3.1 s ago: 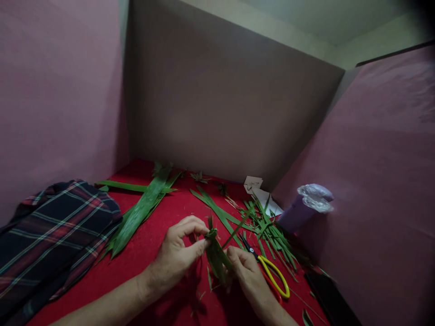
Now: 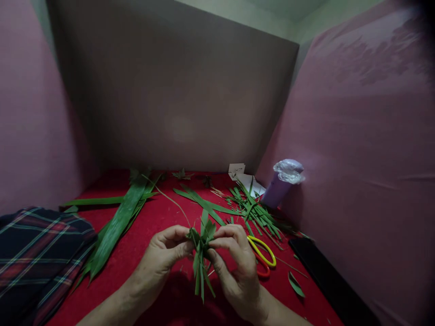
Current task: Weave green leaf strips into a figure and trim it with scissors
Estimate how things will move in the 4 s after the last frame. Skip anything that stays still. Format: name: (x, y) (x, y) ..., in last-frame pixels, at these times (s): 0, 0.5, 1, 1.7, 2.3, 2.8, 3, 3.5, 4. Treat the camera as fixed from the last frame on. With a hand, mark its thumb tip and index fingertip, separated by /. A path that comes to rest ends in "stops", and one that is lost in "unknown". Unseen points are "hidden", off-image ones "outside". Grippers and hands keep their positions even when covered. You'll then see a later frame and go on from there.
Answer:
woven green leaf figure: (202, 244) (198, 238) (202, 242) (199, 248) (200, 248) (200, 249) (198, 248) (197, 262) (198, 262)
left hand: (196, 243)/(196, 238) (192, 236)/(191, 233) (195, 240)/(191, 232) (187, 237)/(187, 235) (188, 235)/(188, 235) (189, 239)/(190, 237) (191, 245)/(190, 239) (198, 257)/(201, 257) (199, 255)/(200, 257)
right hand: (216, 251)/(211, 247) (214, 254)/(209, 249) (214, 251)/(212, 255) (212, 256)/(209, 261) (212, 254)/(210, 258) (211, 256)/(209, 259) (212, 257)/(208, 260) (213, 252)/(202, 240) (214, 245)/(208, 250)

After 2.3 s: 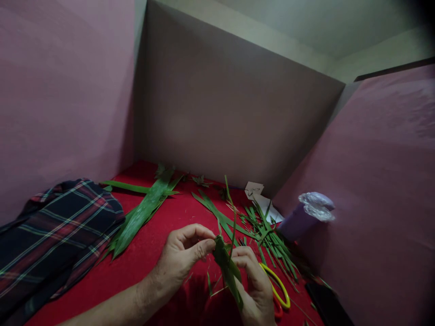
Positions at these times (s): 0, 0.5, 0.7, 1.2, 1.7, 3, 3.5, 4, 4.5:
woven green leaf figure: (224, 257) (224, 258) (223, 257) (224, 271) (223, 271) (222, 270) (221, 274) stops
left hand: (218, 241)/(216, 241) (218, 245)/(217, 243) (220, 251)/(219, 245) (226, 266)/(228, 266) (224, 264)/(225, 266) (224, 259)/(225, 263) (224, 261)/(225, 267) stops
right hand: (231, 268)/(230, 271) (231, 270)/(230, 272) (231, 271)/(230, 272) (240, 266)/(233, 250) (240, 258)/(235, 262) (241, 263)/(238, 255) (242, 274)/(228, 270) (239, 274)/(226, 269) (244, 273)/(229, 274)

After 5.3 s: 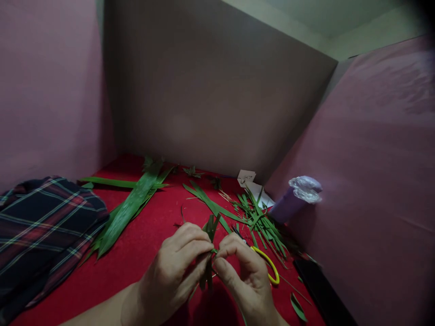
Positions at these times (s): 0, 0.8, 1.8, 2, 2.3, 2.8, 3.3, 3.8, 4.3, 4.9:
woven green leaf figure: (211, 248) (212, 250) (197, 227) (197, 227) (198, 229) (199, 234) (198, 235) stops
left hand: (208, 257)/(219, 255) (209, 258)/(222, 256) (192, 215)/(189, 212) (192, 215)/(190, 212) (195, 218)/(192, 219) (195, 220)/(194, 223) (194, 219)/(192, 223) (195, 219)/(192, 223) (196, 222)/(194, 223) (197, 228)/(193, 225)
right hand: (219, 260)/(220, 267) (221, 260)/(221, 271) (223, 251)/(220, 262) (216, 254)/(215, 264) (213, 253)/(213, 263) (216, 254)/(217, 262) (214, 257)/(216, 263) (213, 259)/(215, 265) (215, 255)/(214, 263) (214, 259)/(213, 264)

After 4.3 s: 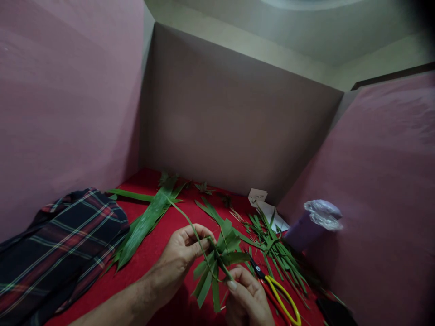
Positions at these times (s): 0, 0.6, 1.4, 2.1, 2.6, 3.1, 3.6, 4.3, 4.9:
woven green leaf figure: (217, 254) (216, 257) (216, 258) (213, 250) (206, 237) (208, 246) (210, 260) (216, 271) (211, 283)
scissors with yellow and red handles: (267, 281) (267, 281) (267, 281) (267, 281) (267, 281) (271, 284) (287, 278) (276, 299) (278, 303)
left hand: (215, 240)/(212, 241) (215, 246)/(211, 243) (214, 247)/(212, 244) (211, 236)/(209, 236) (203, 225)/(201, 223) (206, 232)/(203, 231) (208, 244)/(206, 241) (217, 256)/(215, 258) (221, 270)/(219, 277)
right hand: (232, 278)/(230, 287) (231, 282)/(230, 288) (229, 279)/(230, 288) (228, 276)/(228, 285) (235, 272)/(230, 284) (282, 300)/(276, 296) (284, 277)/(281, 266) outside/(258, 280) outside/(256, 287)

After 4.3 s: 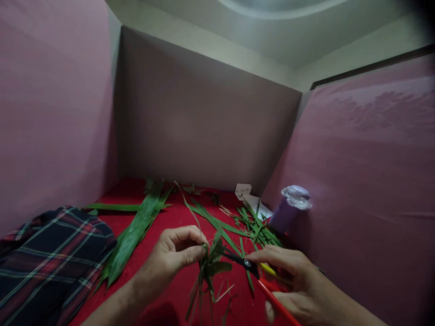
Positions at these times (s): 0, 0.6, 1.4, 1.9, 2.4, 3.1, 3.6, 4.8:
woven green leaf figure: (209, 263) (205, 275) (205, 277) (205, 279) (205, 280) (205, 282) (205, 282) (205, 289)
scissors with yellow and red handles: (262, 275) (264, 278) (267, 280) (267, 281) (269, 282) (270, 284) (271, 286) (268, 296)
left hand: (208, 249)/(207, 252) (214, 261)/(213, 268) (215, 263)/(216, 269) (215, 263)/(215, 270) (215, 264)/(216, 273) (214, 265)/(217, 272) (214, 263)/(214, 273) (210, 267)/(216, 273)
right hand: (259, 306)/(247, 264) (262, 300)/(245, 269) (271, 291)/(250, 271) (274, 288)/(250, 270) (279, 292)/(252, 273) (277, 289)/(255, 272) (284, 293)/(261, 277) (286, 304)/(258, 287)

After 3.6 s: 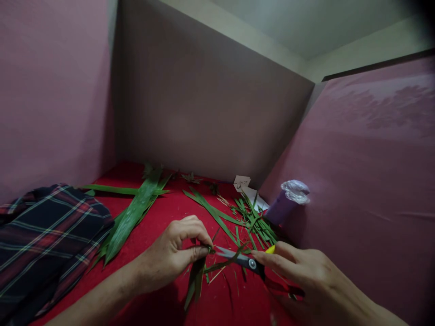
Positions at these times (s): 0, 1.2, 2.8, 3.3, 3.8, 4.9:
woven green leaf figure: (202, 264) (201, 271) (201, 276) (201, 277) (205, 255) (194, 257)
scissors with yellow and red handles: (266, 272) (263, 281) hidden (266, 292) (267, 255) (227, 237)
left hand: (212, 248)/(212, 257) (208, 251)/(213, 257) (209, 253)/(214, 261) (208, 253)/(214, 261) (207, 242)/(207, 244) (195, 234)/(193, 233)
right hand: (278, 278)/(257, 262) (280, 289)/(254, 271) unknown

